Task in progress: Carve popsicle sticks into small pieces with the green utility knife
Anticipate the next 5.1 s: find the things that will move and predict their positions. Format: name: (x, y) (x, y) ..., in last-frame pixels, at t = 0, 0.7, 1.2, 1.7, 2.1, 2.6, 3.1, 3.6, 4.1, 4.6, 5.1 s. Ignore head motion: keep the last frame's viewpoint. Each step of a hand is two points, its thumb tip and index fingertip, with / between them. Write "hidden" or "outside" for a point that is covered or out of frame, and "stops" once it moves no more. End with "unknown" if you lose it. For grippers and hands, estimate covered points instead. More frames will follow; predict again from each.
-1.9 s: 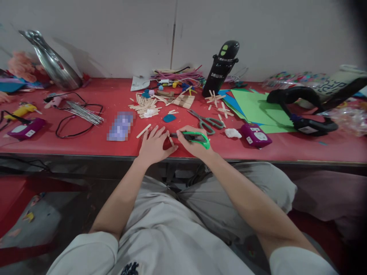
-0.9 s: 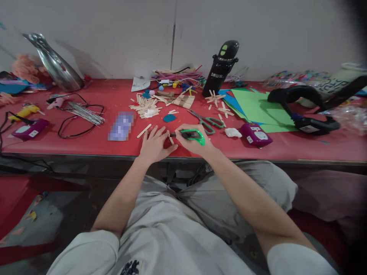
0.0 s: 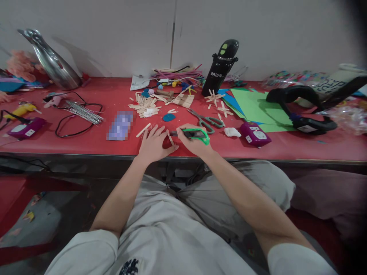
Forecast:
right hand: (178, 129)/(178, 134) (176, 133)/(177, 139) (176, 133)/(177, 139) (176, 136)/(177, 140) (180, 132)/(180, 137) (178, 131)/(177, 136) (177, 132)/(176, 137) (177, 132)/(176, 137) (174, 135)/(175, 139) (178, 137)/(180, 141) (179, 129)/(178, 134)

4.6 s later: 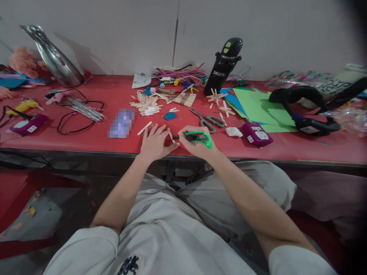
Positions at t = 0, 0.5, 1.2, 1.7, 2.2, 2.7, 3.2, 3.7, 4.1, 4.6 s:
right hand: (180, 135)/(181, 140) (180, 127)/(180, 133) (177, 131)/(177, 135) (176, 132)/(177, 137) (178, 133)/(178, 138) (179, 129)/(178, 134) (178, 131)/(177, 135) (177, 131)/(177, 136) (178, 133)/(178, 138) (182, 128)/(181, 133)

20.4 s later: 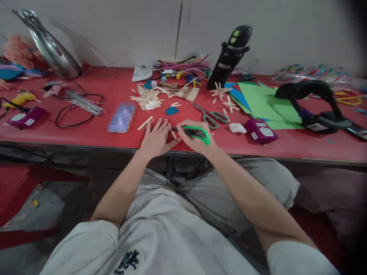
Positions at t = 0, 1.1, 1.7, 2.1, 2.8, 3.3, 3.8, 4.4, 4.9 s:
green utility knife: (194, 132) (195, 131) (195, 134) (198, 133) (195, 134) (197, 132) (196, 131) (197, 133) (201, 124)
right hand: (178, 128)/(178, 133) (180, 126)/(179, 129) (178, 129)/(178, 133) (182, 126)/(180, 132) (179, 128)/(179, 133) (180, 128)/(181, 133) (180, 126)/(179, 130) (180, 128)/(180, 134) (183, 120)/(184, 125)

